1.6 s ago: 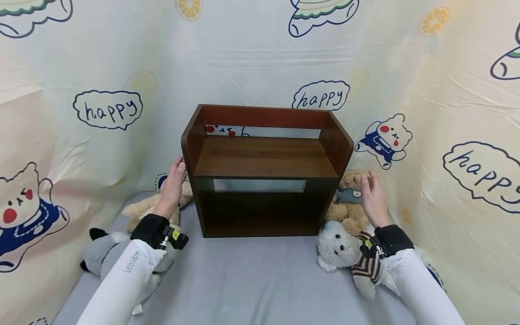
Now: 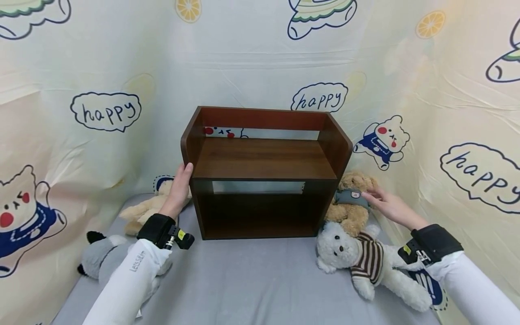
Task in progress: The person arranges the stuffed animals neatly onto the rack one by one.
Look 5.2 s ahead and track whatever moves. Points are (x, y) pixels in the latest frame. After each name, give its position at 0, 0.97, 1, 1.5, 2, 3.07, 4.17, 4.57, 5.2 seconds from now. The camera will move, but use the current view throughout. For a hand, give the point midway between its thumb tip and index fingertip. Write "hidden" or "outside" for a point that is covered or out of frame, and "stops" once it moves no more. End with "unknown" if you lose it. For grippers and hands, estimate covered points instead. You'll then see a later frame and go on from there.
right hand: (358, 193) (361, 214) (361, 215) (361, 225) (361, 239) (355, 250) (349, 253) (346, 255) (345, 255)

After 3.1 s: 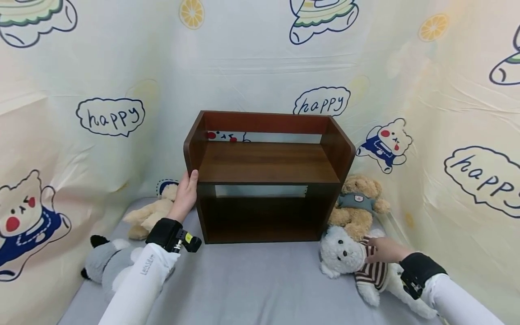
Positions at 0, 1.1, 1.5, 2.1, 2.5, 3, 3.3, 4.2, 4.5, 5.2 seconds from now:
white teddy bear in striped sweater: (367, 265) (366, 264) (364, 263) (363, 262) (362, 261) (362, 261) (362, 261) (363, 262) (362, 266) (358, 271)
right hand: (359, 254) (353, 257) (350, 259) (349, 259) (347, 260) (346, 261) (346, 260) (348, 260) (346, 263) (335, 269)

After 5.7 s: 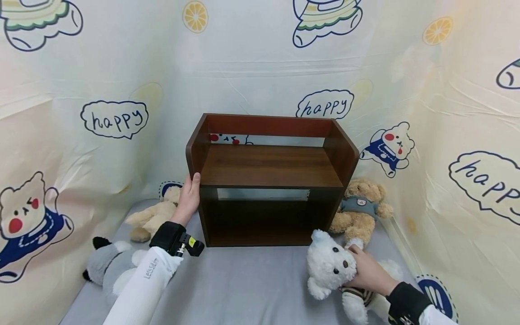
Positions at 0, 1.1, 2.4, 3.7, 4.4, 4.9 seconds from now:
white teddy bear in striped sweater: (351, 275) (325, 261) (297, 246) (268, 236) (255, 229) (248, 224)
right hand: (330, 271) (314, 256) (292, 231) (264, 225) (254, 218) (247, 214)

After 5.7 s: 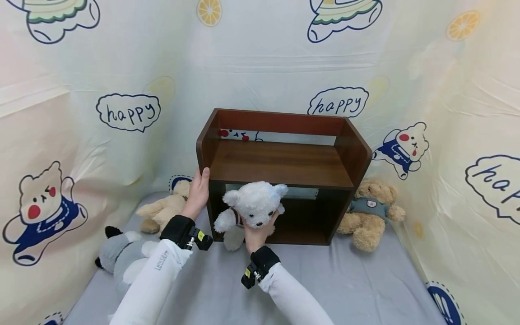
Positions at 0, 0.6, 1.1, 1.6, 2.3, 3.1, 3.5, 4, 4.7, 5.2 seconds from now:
white teddy bear in striped sweater: (249, 216) (248, 215) (247, 214) (249, 213) (249, 210) (248, 207) (248, 205) stops
right hand: (251, 206) (252, 204) (246, 204) (252, 199) (259, 194) (260, 191) (261, 188) (258, 189) (242, 195) (241, 197)

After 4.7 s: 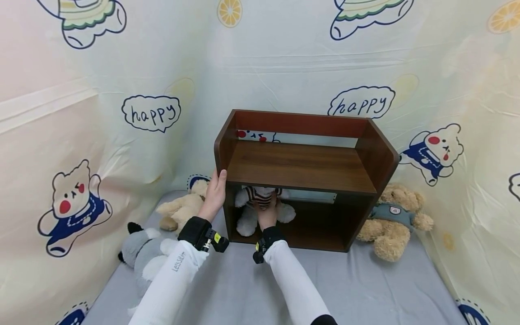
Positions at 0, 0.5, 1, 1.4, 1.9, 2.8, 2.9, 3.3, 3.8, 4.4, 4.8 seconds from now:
right hand: (258, 196) (257, 198) (255, 204) (253, 207) (252, 217) (257, 236) (259, 237) (265, 243) (272, 251) (284, 262) (293, 266)

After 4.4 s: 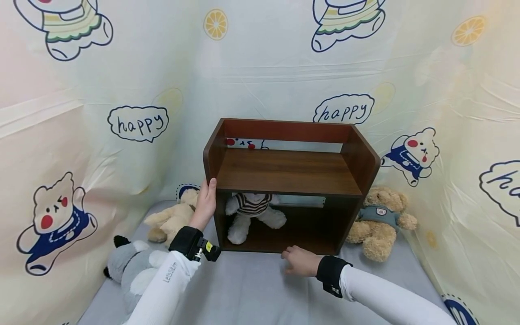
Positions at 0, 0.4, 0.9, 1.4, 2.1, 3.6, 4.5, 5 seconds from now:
right hand: (276, 267) (285, 271) (295, 271) (304, 268) (317, 267) (351, 243) (365, 225) (376, 220)

